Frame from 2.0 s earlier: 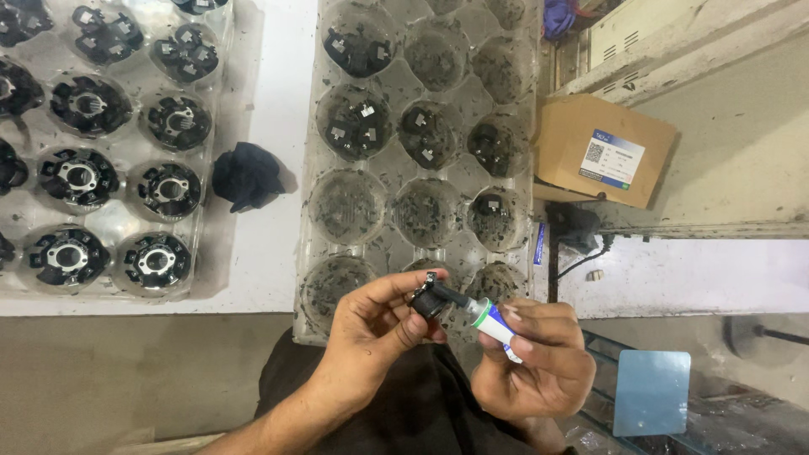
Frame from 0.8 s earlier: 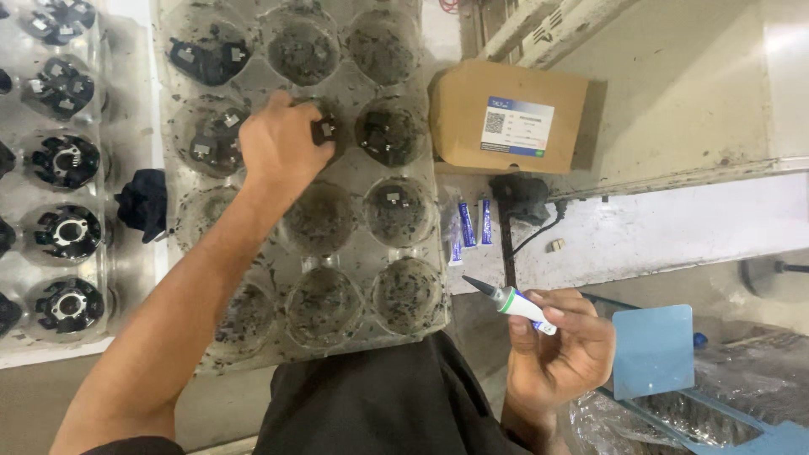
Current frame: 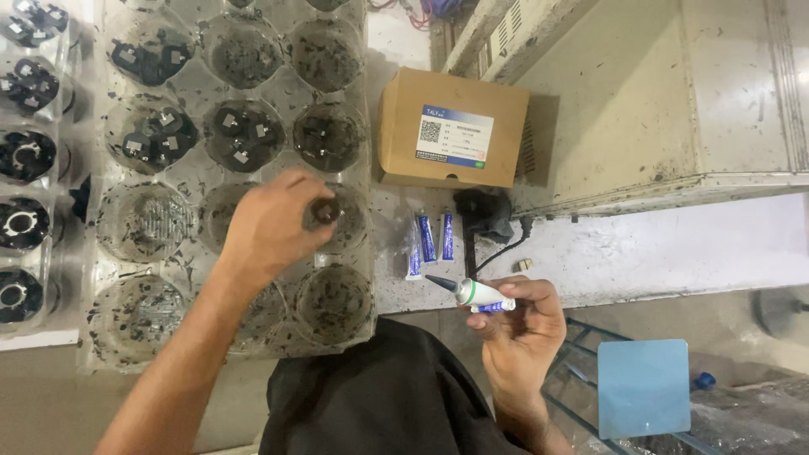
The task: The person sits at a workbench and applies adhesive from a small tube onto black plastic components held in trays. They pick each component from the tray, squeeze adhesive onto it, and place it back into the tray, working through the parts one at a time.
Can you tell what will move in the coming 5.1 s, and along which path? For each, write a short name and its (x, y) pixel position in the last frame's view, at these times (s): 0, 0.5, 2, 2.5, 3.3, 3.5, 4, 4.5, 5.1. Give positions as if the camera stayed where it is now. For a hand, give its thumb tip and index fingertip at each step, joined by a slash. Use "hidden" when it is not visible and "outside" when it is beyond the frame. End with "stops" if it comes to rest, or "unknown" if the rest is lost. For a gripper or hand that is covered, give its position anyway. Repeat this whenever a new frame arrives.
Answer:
white and blue adhesive tube with black nozzle: (478, 294) (486, 320) (504, 334) (506, 319) (501, 314) (520, 301) (524, 296) (527, 303) (514, 297)
black plastic component with metal tab: (325, 211) (406, 283) (424, 295) (446, 302) (435, 301) (390, 265) (320, 207) stops
left hand: (326, 229)/(329, 199) (415, 300)/(403, 253) (433, 314)/(424, 266) (444, 321)/(446, 278) (429, 317)/(436, 279) (390, 284)/(377, 241) (314, 223)/(318, 192) (323, 131)/(310, 115) (332, 114)/(307, 96)
right hand: (469, 315)/(505, 290) (479, 338)/(513, 309) (499, 342)/(530, 332) (501, 327)/(539, 320) (494, 314)/(528, 309) (515, 305)/(547, 300) (522, 304)/(552, 297) (524, 308)/(552, 302) (514, 306)/(539, 291)

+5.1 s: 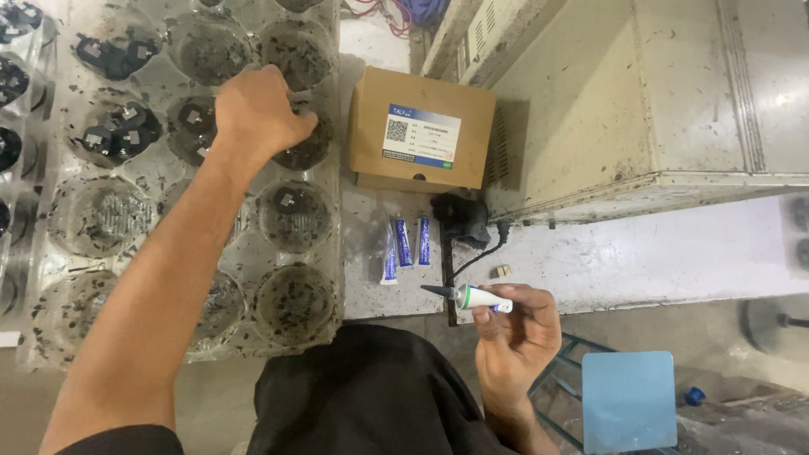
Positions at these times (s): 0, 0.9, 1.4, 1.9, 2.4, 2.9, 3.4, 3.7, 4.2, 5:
white and blue adhesive tube with black nozzle: (479, 298) (452, 323) (449, 332) (448, 335) (470, 324) (455, 315) (455, 306) (522, 288) (508, 293) (488, 289)
black plastic component with metal tab: (296, 116) (365, 293) (370, 295) (365, 295) (390, 302) (391, 301) (384, 293) (314, 160) (309, 130) (311, 130)
left hand: (306, 116)/(281, 98) (379, 307)/(368, 261) (385, 317)/(378, 264) (381, 316)/(374, 264) (401, 322)/(401, 275) (394, 324)/(398, 282) (385, 312)/(396, 276) (322, 190)/(309, 156) (317, 146)/(299, 123) (282, 153)/(273, 121)
right hand: (479, 308)/(504, 292) (444, 334)/(474, 322) (446, 340)/(472, 332) (442, 341)/(473, 335) (460, 329)/(497, 320) (451, 320)/(484, 315) (455, 311)/(485, 302) (519, 296)/(549, 292) (502, 299)/(531, 294) (487, 297)/(515, 290)

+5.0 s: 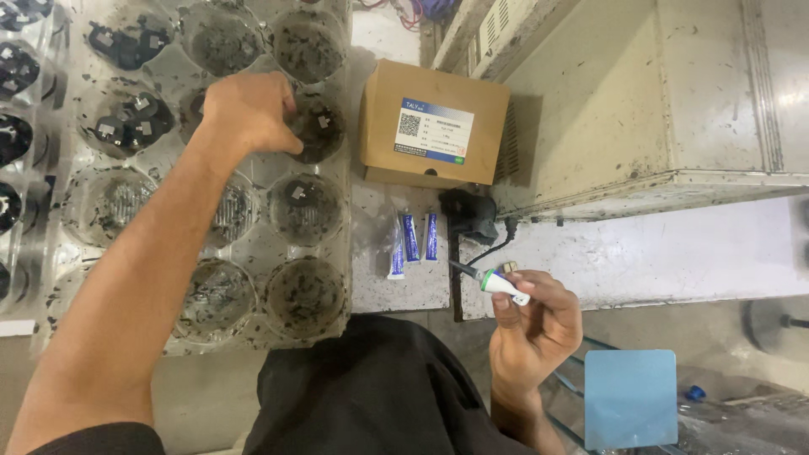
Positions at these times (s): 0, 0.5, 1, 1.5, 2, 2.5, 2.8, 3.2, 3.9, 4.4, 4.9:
white and blue adhesive tube with black nozzle: (498, 284) (450, 291) (309, 309) (223, 328) (199, 320) (190, 311) (201, 301) (201, 307) (206, 317) (316, 318) (403, 321)
black plastic component with metal tab: (293, 126) (260, 175) (175, 278) (51, 269) (38, 263) (40, 250) (73, 261) (66, 272) (21, 281) (65, 158) (281, 116)
left hand: (292, 145)/(283, 113) (275, 194)/(269, 163) (242, 307)/(223, 249) (163, 298)/(147, 246) (155, 304)/(141, 242) (157, 294)/(144, 233) (169, 303)/(177, 245) (155, 308)/(183, 264) (105, 309)/(182, 274) (165, 199)/(152, 150) (293, 135)/(295, 112)
right hand: (497, 293)/(526, 286) (453, 308)/(474, 279) (297, 325)/(331, 306) (212, 333)/(245, 326) (192, 322)/(214, 319) (185, 312)/(206, 310) (189, 308)/(227, 299) (194, 306)/(223, 306) (199, 317)/(224, 316) (302, 324)/(342, 324) (396, 326)/(429, 320)

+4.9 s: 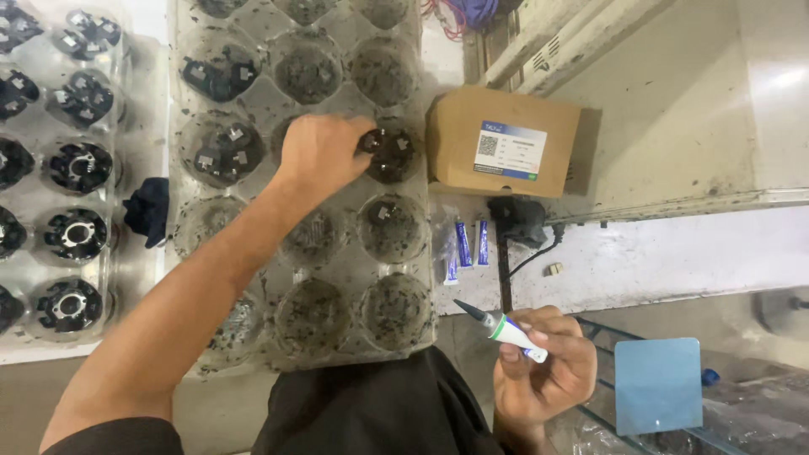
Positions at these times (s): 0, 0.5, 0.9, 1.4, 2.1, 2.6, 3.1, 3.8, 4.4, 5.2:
white and blue adhesive tube with black nozzle: (512, 334) (565, 307) (571, 306) (551, 303) (563, 350) (561, 353) (561, 349) (553, 339) (562, 330) (570, 313)
black plastic component with metal tab: (386, 167) (386, 167) (383, 163) (442, 287) (503, 337) (506, 334) (503, 334) (489, 318) (507, 322) (461, 288)
left hand: (363, 153)/(364, 131) (359, 152)/(354, 126) (386, 168)/(351, 134) (443, 290)/(427, 252) (488, 336)/(483, 293) (493, 340)/(489, 295) (493, 343)/(487, 295) (487, 330)/(476, 284) (501, 335)/(499, 294) (454, 300)/(439, 264)
right hand: (506, 339)/(537, 333) (559, 314)/(586, 306) (568, 314)/(592, 303) (548, 315)/(568, 300) (556, 363)/(588, 359) (560, 362)/(587, 360) (556, 354)/(584, 354) (549, 339)/(576, 345) (559, 331)/(590, 333) (563, 316)/(592, 314)

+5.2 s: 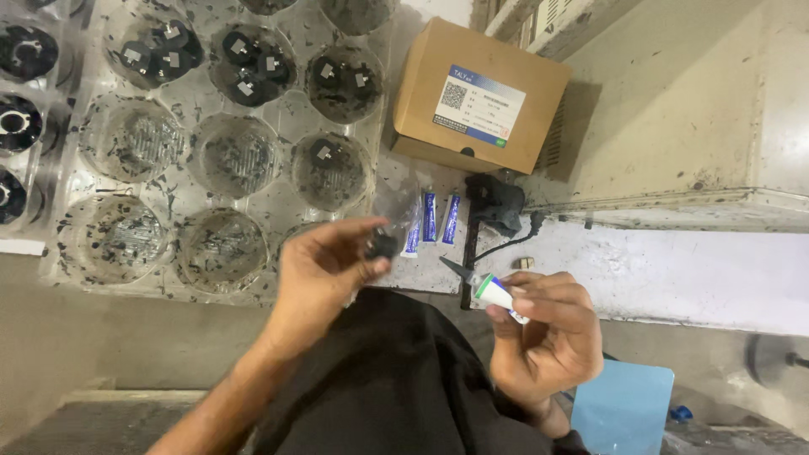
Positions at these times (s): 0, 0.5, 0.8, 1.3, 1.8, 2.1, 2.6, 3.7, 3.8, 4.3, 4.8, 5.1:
white and blue adhesive tube with black nozzle: (497, 293) (470, 281) (444, 273) (370, 259) (301, 255) (285, 253) (188, 254) (161, 270) (160, 268) (178, 264) (187, 255) (183, 255)
black plastic component with metal tab: (383, 244) (331, 102) stops
black plastic component with metal tab: (172, 30) (172, 30) (172, 30) (185, 37) (139, 9) (71, 151) outside (16, 196) (20, 196) (52, 206) (68, 213) (44, 209)
left hand: (384, 261)/(380, 221) (348, 115)/(311, 109) (344, 109)/(308, 99) (210, 46)/(176, 30) (192, 41)/(169, 13) (159, 187)/(152, 140) (120, 232)/(101, 179) (129, 242)/(118, 175) (129, 243)/(120, 176) (143, 252)/(163, 192) (140, 251)/(179, 205) (111, 243)/(172, 205)
right hand: (489, 296)/(520, 298) (464, 289)/(493, 284) (441, 283)/(465, 272) (370, 270)/(390, 256) (299, 267)/(320, 252) (276, 264)/(305, 245) (176, 262)/(203, 259) (152, 271)/(183, 271) (150, 271)/(182, 270) (161, 269)/(206, 269) (170, 255)/(216, 257) (169, 253)/(209, 257)

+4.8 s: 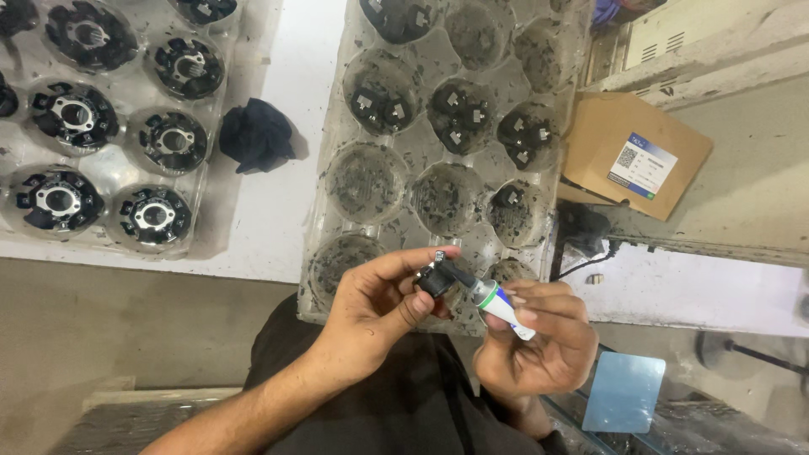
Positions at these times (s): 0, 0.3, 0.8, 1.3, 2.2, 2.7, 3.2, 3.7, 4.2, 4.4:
white and blue adhesive tube with black nozzle: (501, 307) (495, 307) (543, 309) (525, 311) (515, 297) (505, 288) (513, 315) (505, 336) (499, 328) (500, 328)
black plastic component with metal tab: (435, 278) (428, 277) (377, 105) (380, 74) (381, 68) stops
black plastic component with metal tab: (364, 102) (364, 102) (364, 102) (364, 102) (364, 97) (364, 95) (401, 244) (426, 276) stops
left hand: (431, 298)/(445, 254) (418, 293)/(439, 254) (376, 134)/(371, 88) (355, 75)/(381, 61) (366, 102)/(356, 72) (376, 120)/(368, 74) (415, 266)/(403, 228) (431, 299)/(429, 245) (422, 294)/(430, 248) (424, 296)/(434, 247)
right hand: (488, 308)/(528, 310) (484, 305)/(522, 310) (535, 314)/(570, 316) (516, 315)/(548, 315) (506, 301)/(535, 300) (495, 300)/(528, 291) (504, 323)/(534, 320) (495, 344)/(533, 340) (492, 326)/(526, 332) (492, 328)/(527, 329)

